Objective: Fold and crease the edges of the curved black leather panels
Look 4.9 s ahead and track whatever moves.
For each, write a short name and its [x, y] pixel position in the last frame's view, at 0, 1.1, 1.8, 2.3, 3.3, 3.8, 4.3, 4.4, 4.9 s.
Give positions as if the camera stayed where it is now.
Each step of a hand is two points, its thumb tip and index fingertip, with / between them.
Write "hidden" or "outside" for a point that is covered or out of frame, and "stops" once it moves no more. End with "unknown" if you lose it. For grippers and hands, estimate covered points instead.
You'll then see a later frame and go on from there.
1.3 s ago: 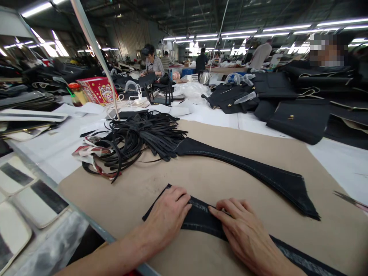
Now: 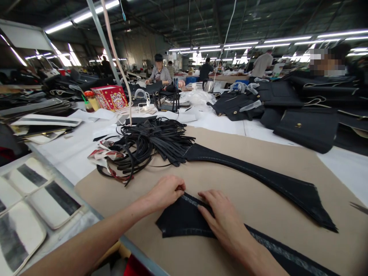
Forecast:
curved black leather panel: [239, 236] [235, 235] [235, 236] [233, 233] [241, 236] [245, 238] [249, 242] [244, 239] [238, 235]
left hand: [182, 190]/[186, 193] [182, 197]/[179, 201] [184, 205]/[193, 204] [176, 203]/[191, 201] [204, 217]/[220, 214] [201, 217]/[225, 218] [225, 237]/[241, 227] [215, 231]/[230, 222] [196, 212]/[211, 204]
right hand: [203, 204]/[198, 197] [201, 209]/[195, 208] [201, 212]/[194, 207] [222, 219]/[216, 217] [228, 226]/[218, 217] [250, 235]/[241, 234] [251, 238]/[239, 234] [250, 237]/[237, 231] [249, 237]/[237, 230]

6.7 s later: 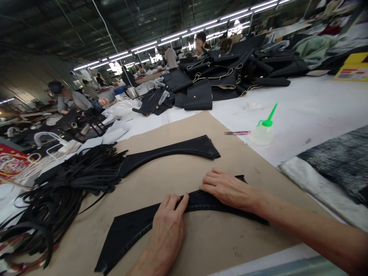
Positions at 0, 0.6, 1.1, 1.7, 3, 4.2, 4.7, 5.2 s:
curved black leather panel: [181, 205] [181, 205] [160, 220] [157, 220] stops
left hand: [175, 210]/[188, 194] [177, 208]/[186, 196] [154, 223]/[162, 213] [168, 216]/[177, 211] [175, 224]/[188, 208] [175, 224]/[193, 206] [176, 224]/[195, 208] [188, 221]/[203, 206]
right hand: [205, 191]/[208, 194] [215, 186]/[212, 191] [198, 206]/[197, 210] [196, 210]/[191, 214] [201, 216]/[189, 210] [223, 205]/[215, 208] [230, 212]/[217, 208] [249, 206]/[222, 195]

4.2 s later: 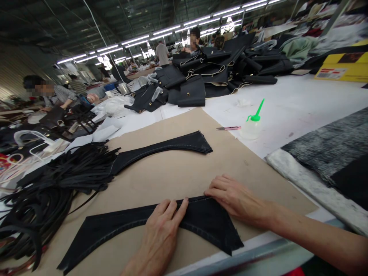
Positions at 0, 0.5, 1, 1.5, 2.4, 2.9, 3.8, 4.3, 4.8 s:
curved black leather panel: [151, 214] [150, 214] [150, 214] [149, 215] [143, 217] [144, 218] [145, 220] [164, 191] [151, 163]
left hand: [169, 217]/[186, 198] [170, 217]/[188, 201] [181, 213]/[196, 198] [184, 214]/[200, 198] [164, 209]/[174, 201] [170, 218]/[180, 203] [166, 222]/[175, 210] [91, 216]/[87, 213] [98, 179]/[93, 175]
right hand: [214, 196]/[207, 199] [220, 202]/[208, 199] [237, 195]/[213, 187] [239, 204]/[213, 198] [224, 203]/[199, 200] [222, 199]/[199, 196] [210, 210]/[192, 207] unknown

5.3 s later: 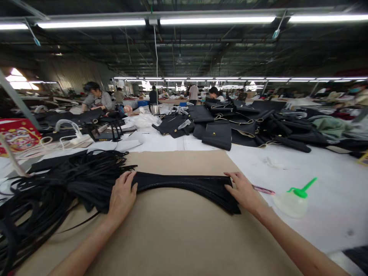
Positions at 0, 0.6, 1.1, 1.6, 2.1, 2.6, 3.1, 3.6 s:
curved black leather panel: [181, 182] [169, 183] [179, 182] [179, 184] [192, 186] stops
left hand: [137, 184]/[137, 173] [191, 187]/[191, 178] [228, 201]/[227, 204] [227, 205]/[233, 204] [280, 248]/[292, 244] unknown
right hand: [229, 184]/[224, 174] outside unknown

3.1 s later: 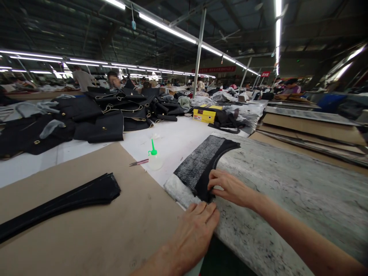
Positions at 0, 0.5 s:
left hand: [212, 224]/[221, 214] [224, 223]/[222, 204]
right hand: [212, 190]/[211, 193] [211, 172]/[214, 178]

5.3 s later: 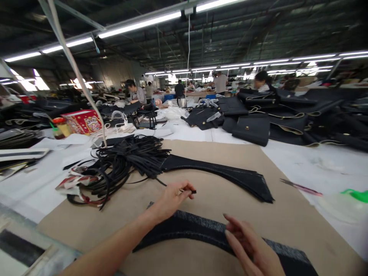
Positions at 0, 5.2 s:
curved black leather panel: [207, 231] [212, 237]
thin black strip: [161, 182] [207, 225]
right hand: [230, 236]/[224, 219] [309, 254]/[314, 269]

